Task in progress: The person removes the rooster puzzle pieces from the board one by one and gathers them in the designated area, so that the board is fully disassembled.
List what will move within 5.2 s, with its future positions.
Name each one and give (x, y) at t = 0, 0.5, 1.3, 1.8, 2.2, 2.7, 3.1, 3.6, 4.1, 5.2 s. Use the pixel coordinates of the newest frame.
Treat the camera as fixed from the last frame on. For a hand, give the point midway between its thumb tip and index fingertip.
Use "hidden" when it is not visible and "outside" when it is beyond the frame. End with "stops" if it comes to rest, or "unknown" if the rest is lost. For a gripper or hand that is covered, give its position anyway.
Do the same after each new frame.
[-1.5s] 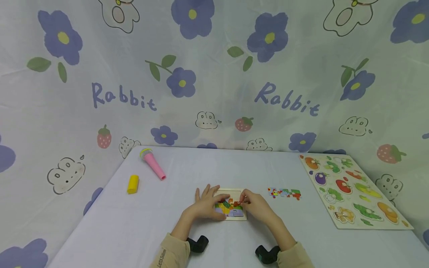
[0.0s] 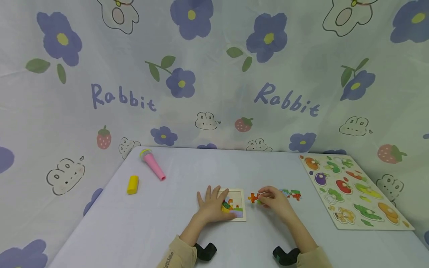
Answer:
orange jigsaw piece: (253, 198) (269, 199) (286, 203) (294, 207) (297, 206) stops
right hand: (255, 197) (272, 199) (291, 204) (300, 207) (303, 207) (304, 207) (304, 207) (293, 195) (276, 191) (248, 192)

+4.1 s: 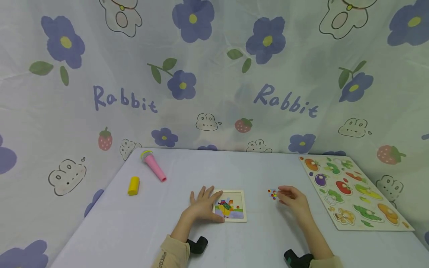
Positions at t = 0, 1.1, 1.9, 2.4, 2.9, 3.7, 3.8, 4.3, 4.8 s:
green and yellow jigsaw piece: (229, 205) (229, 205) (229, 205) (229, 205) (229, 205) (228, 205) (228, 205) (229, 203) (241, 199)
right hand: (276, 192) (249, 192) (233, 196) (226, 205) (223, 207) (224, 206) (224, 206) (226, 200) (237, 196)

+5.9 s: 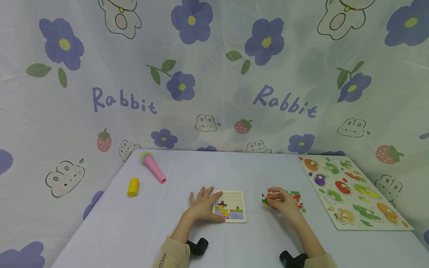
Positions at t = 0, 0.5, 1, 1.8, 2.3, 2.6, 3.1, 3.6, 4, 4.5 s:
green and yellow jigsaw piece: (267, 199) (276, 201) (284, 204) (289, 208) stops
right hand: (265, 197) (275, 199) (284, 202) (290, 207) (290, 207) (288, 205) (271, 198) (261, 196) (251, 196) (238, 196)

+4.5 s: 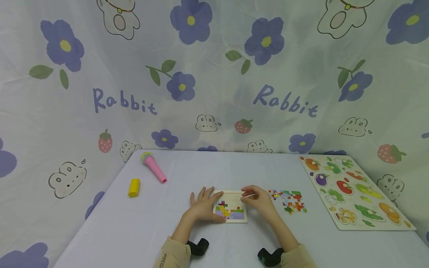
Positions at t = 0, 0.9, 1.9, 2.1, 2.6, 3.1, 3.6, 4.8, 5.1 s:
purple and red jigsaw piece: (221, 205) (221, 205) (222, 205) (222, 205) (221, 204) (226, 197) (237, 196) (265, 201) (271, 203)
right hand: (238, 196) (220, 205) (218, 208) (218, 207) (219, 205) (224, 197) (236, 196) (265, 198) (273, 202)

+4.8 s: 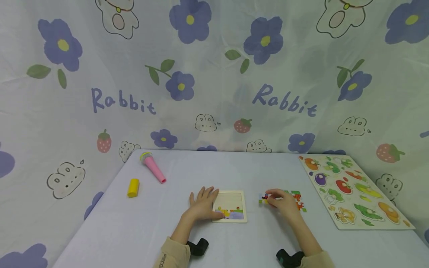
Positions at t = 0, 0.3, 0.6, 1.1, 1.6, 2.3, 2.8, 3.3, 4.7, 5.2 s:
purple and red jigsaw piece: (264, 200) (271, 203) (275, 206) stops
right hand: (264, 198) (272, 202) (276, 204) (279, 205) (280, 202) (263, 198) (252, 200) (241, 206) (235, 215) (237, 209)

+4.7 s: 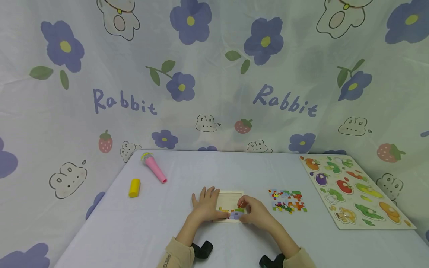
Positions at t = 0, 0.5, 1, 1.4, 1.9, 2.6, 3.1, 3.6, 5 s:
lavender and green corner jigsaw piece: (239, 213) (239, 209) (248, 204) (253, 203) (260, 202) (273, 203) (284, 204) (297, 208) (307, 220)
right hand: (235, 215) (238, 209) (246, 203) (250, 202) (258, 201) (271, 201) (284, 202) (297, 208) (308, 220)

